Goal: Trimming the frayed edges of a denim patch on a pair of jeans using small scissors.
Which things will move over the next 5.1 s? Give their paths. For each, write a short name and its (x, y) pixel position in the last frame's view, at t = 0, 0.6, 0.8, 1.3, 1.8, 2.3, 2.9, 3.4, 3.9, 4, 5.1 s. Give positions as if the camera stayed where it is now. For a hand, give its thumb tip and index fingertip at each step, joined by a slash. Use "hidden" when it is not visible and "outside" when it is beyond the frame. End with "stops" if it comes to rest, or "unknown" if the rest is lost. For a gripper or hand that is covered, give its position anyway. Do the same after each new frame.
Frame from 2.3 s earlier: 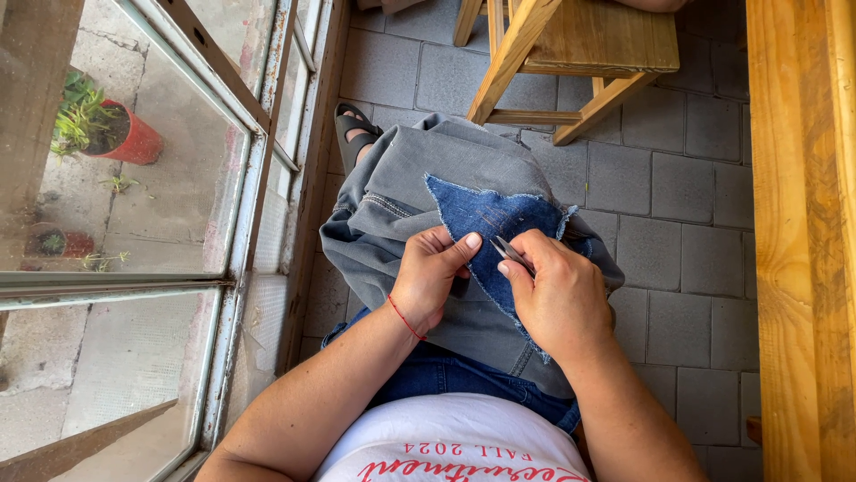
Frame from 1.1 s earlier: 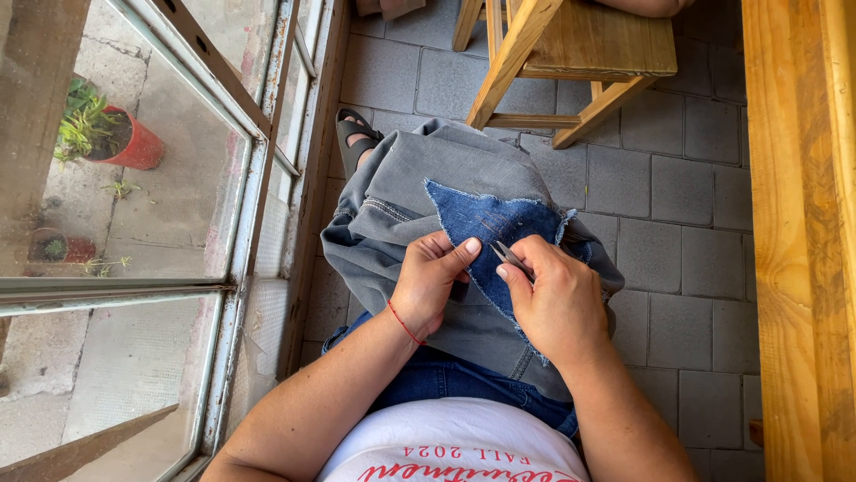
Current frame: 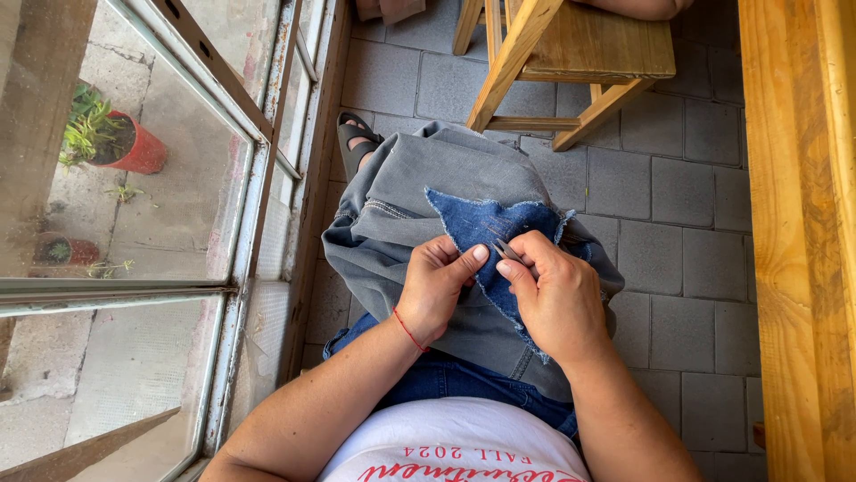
small metal scissors: (523, 264) (542, 275) (548, 279) (565, 289) hidden hidden hidden hidden hidden hidden hidden
frayed blue denim patch: (498, 249) (512, 261) (511, 257) (507, 259) (509, 263) (505, 265) (516, 269) (517, 264) (519, 267) (517, 266) (515, 261)
left hand: (487, 252)/(484, 258) (507, 272)/(517, 237) (493, 250)/(499, 239) (494, 253)/(498, 232) (483, 241)/(502, 235) (482, 233)/(498, 244) (513, 267)/(518, 247) (501, 258)/(507, 250) (510, 263)/(512, 255) (510, 262)/(511, 254) (466, 239)/(457, 234)
right hand: (505, 256)/(510, 263) (512, 250)/(514, 265) (511, 259)/(513, 278) (502, 272)/(504, 240) (518, 236)/(514, 242) (501, 240)/(490, 243) (518, 244)/(518, 251) (522, 256)/(523, 268) (521, 250)/(518, 265) (526, 252)/(523, 264) (536, 306)/(528, 297)

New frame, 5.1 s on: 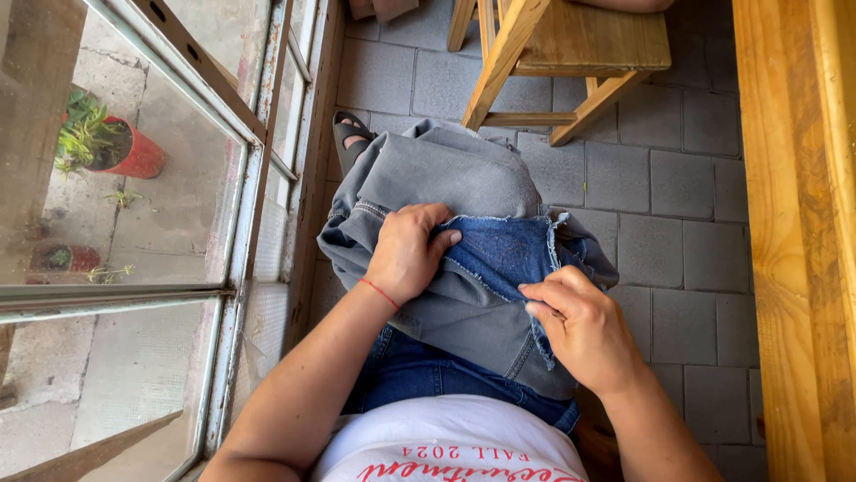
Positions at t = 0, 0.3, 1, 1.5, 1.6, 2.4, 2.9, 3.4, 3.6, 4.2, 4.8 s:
small metal scissors: hidden hidden hidden hidden hidden hidden (581, 258) (551, 255) stops
left hand: (460, 235)/(451, 231) (514, 258)/(536, 234) (523, 280)/(539, 220) (509, 262)/(518, 168) (481, 245)/(506, 161) (502, 280)/(476, 171) (528, 267)/(532, 199) (523, 271)/(504, 185) (523, 273)/(493, 183) unknown
right hand: (530, 301)/(522, 292) (525, 279)/(534, 266) (526, 273)/(537, 239) (542, 252)/(541, 225) (523, 252)/(513, 232) (519, 251)/(554, 191) (549, 244)/(535, 222) (528, 251)/(535, 249) stops

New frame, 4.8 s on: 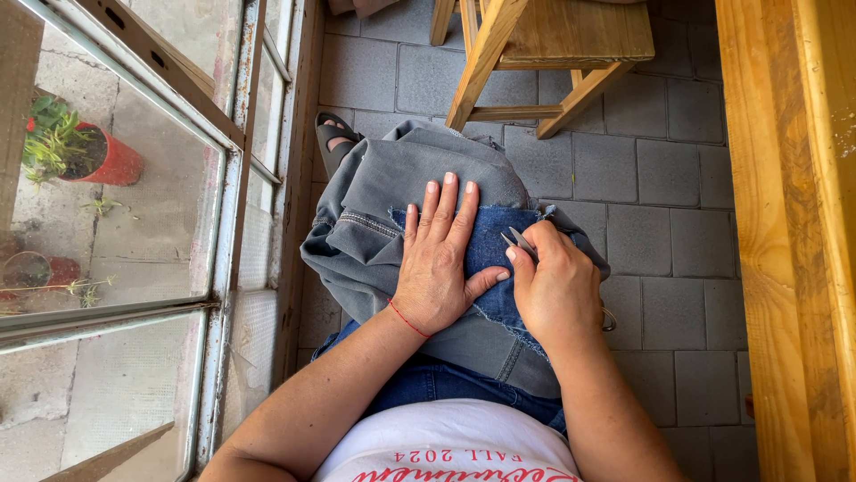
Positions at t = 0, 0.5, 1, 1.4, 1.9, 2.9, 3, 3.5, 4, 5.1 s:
small metal scissors: (536, 254) (537, 253) (540, 248) (552, 261) (557, 266) hidden hidden hidden hidden hidden
frayed blue denim patch: (496, 256) (497, 254) (497, 253) (504, 260) (508, 267) (510, 261) (508, 262) (509, 260) (514, 261) (507, 260)
left hand: (511, 276)/(476, 186) (510, 276)/(476, 185) (513, 276)/(495, 185) (507, 249)/(515, 218) (518, 252)/(526, 240) (507, 244)/(510, 229) (507, 247)/(510, 227) (504, 242)/(509, 225) (522, 238)/(520, 233) (483, 220)/(477, 222)
right hand: (515, 248)/(524, 248) (514, 244)/(525, 245) (504, 228)/(518, 237) (512, 243)/(519, 254) (519, 246)/(525, 258) (517, 255)/(521, 227) (520, 242)/(516, 223) (520, 232)/(516, 236) (527, 227)/(526, 234) (533, 237)/(542, 236)

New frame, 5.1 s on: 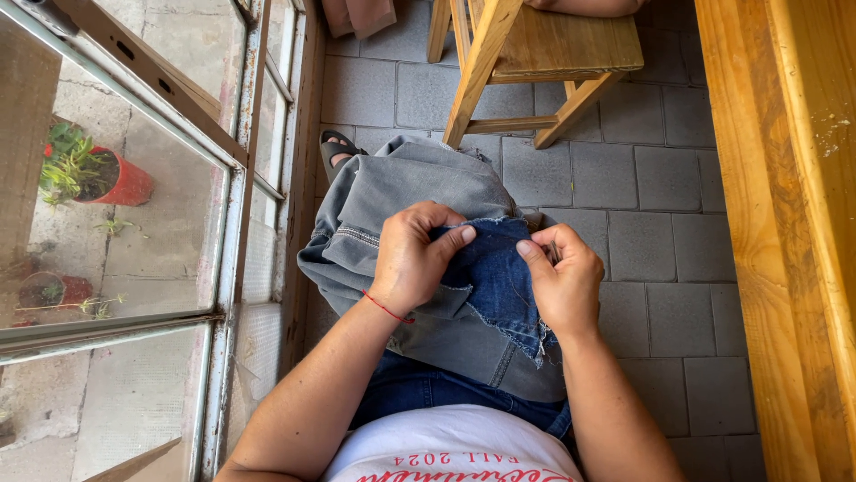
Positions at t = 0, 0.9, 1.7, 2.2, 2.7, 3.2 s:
small metal scissors: hidden (533, 294) (507, 307) stops
frayed blue denim patch: (499, 268) (491, 267) (482, 264) stops
left hand: (474, 229)/(468, 231) (476, 239)/(476, 233) (481, 246)/(483, 238) stops
right hand: (525, 245)/(533, 243) (519, 264)/(507, 266) (488, 272)/(483, 276) stops

